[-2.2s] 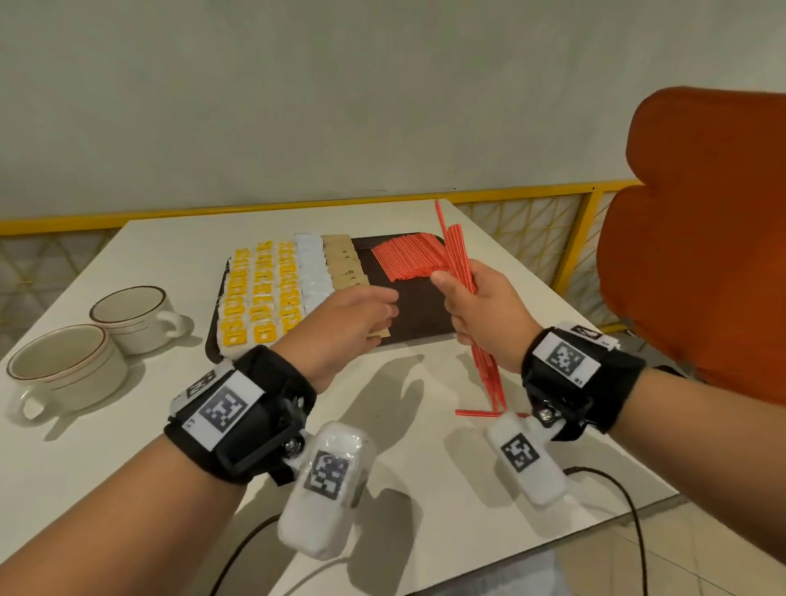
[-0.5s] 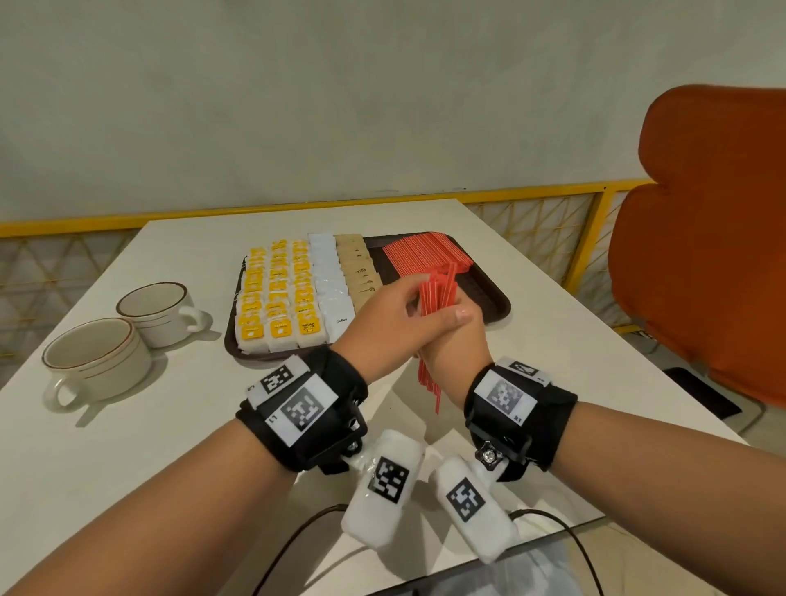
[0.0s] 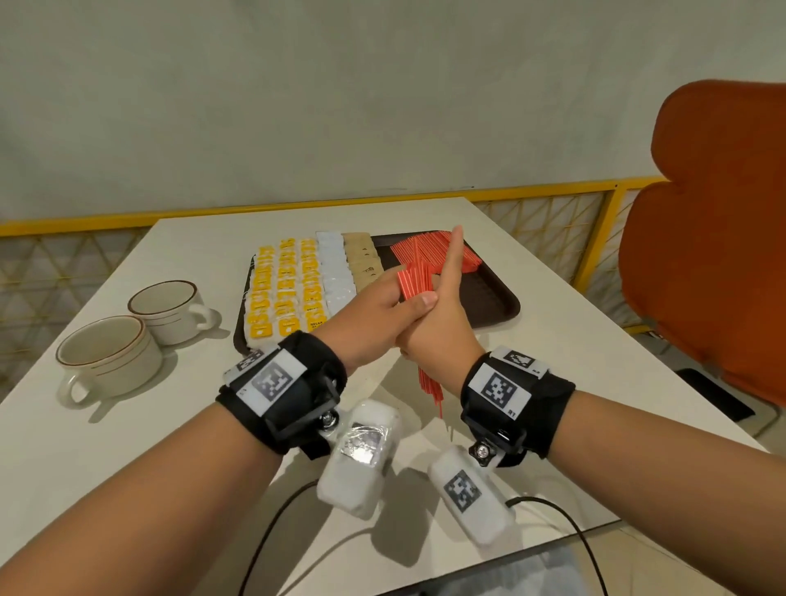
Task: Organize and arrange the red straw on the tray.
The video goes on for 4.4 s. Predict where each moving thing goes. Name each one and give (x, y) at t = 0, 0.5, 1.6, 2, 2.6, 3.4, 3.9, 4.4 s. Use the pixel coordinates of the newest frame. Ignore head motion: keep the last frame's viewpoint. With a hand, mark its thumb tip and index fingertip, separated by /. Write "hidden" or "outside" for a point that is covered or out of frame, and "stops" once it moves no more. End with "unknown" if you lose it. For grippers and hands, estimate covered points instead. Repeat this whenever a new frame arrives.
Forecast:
bundle of red straws: (422, 322) (383, 287) (362, 335) (369, 328) (388, 327) (388, 392) (384, 387) (382, 396)
single red straw: hidden hidden (426, 350) (380, 282) (403, 277) hidden hidden hidden
left hand: (443, 286)/(460, 274) (388, 261)/(403, 253) (410, 318)/(388, 320) (397, 288)/(410, 300) (420, 287)/(407, 278) (417, 274)/(427, 303) (430, 286)/(421, 328) (425, 294)/(452, 306)
right hand: (387, 310)/(453, 230) (372, 341)/(423, 240) (432, 336)/(434, 334) (390, 326)/(383, 298) (381, 354)/(354, 315) (374, 362)/(364, 360) (369, 365)/(361, 355) (399, 417)/(439, 415)

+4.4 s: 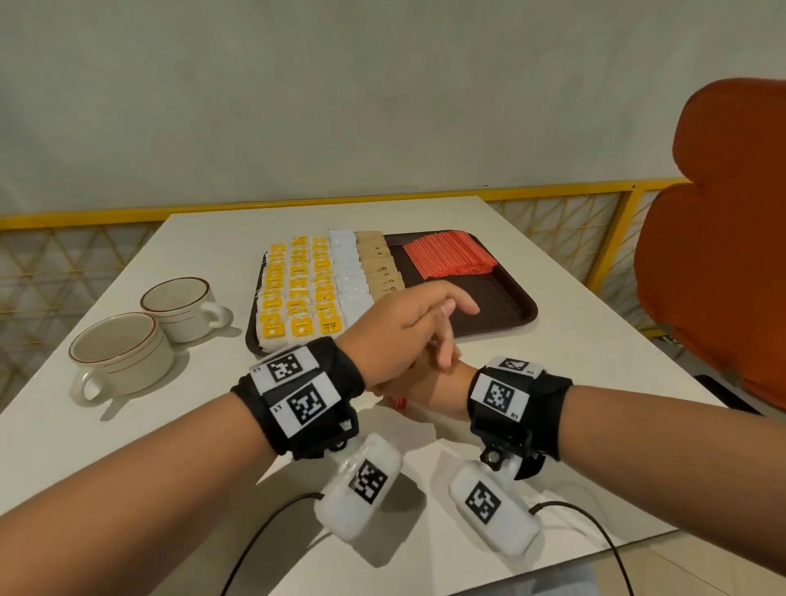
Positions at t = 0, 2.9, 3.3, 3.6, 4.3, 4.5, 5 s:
bundle of red straws: (397, 401) (436, 257) (433, 245) (432, 245) (415, 247) (411, 250) (412, 258)
left hand: (446, 299)/(473, 312) (412, 249)/(409, 255) (422, 243)/(428, 247) (419, 237)/(433, 233) (336, 253)/(356, 250) (336, 261)/(359, 256) (355, 249)/(377, 245)
right hand: (413, 423)/(455, 422) (440, 251)/(430, 248) (441, 269)/(428, 272) (431, 283)/(423, 290) (427, 273)/(401, 278) (428, 267)/(402, 274) (427, 261)/(401, 260)

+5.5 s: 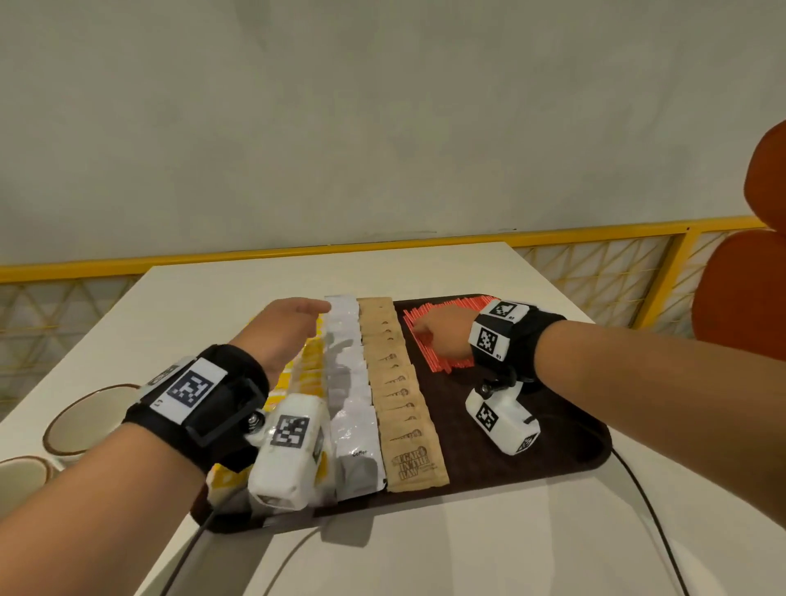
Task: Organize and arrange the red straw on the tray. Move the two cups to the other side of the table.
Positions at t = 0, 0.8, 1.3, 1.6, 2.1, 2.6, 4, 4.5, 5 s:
dark brown tray with sachets: (405, 393) (405, 393) (405, 393) (405, 393) (405, 393) (405, 393) (427, 330) (415, 290) (415, 273)
left hand: (313, 331)/(341, 313) (249, 373)/(270, 343) (394, 335)/(417, 342) (419, 321)/(419, 325) (425, 324)/(414, 319) (427, 318)/(421, 322) (285, 348)/(280, 348) unknown
right hand: (437, 337)/(425, 343) (447, 355)/(401, 353) (435, 342)/(413, 340) (451, 343)/(435, 354) (453, 359)/(427, 370) (453, 359)/(422, 365) (575, 350)/(582, 361) (531, 293)/(537, 305) (532, 279)/(541, 282)

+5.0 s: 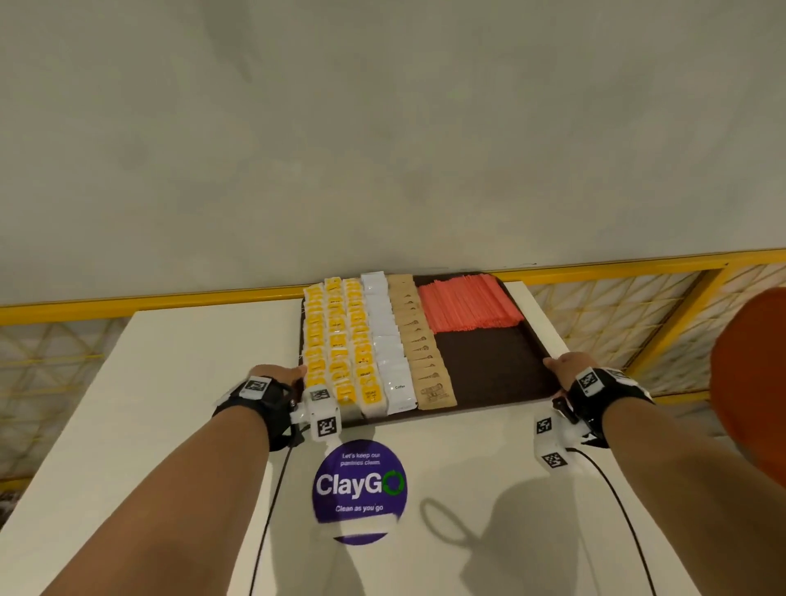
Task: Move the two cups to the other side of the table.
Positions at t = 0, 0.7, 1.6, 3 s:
wide cream cup with brown rim: hidden outside (151, 510) (154, 312)
cream cup with brown rim: outside outside (288, 485) (262, 317)
left hand: (304, 371)/(293, 393) outside (243, 494)/(182, 448) (191, 349)/(201, 355)
right hand: (554, 359)/(562, 356) outside/(121, 511) (274, 538)/(296, 445) (275, 344)/(260, 351)

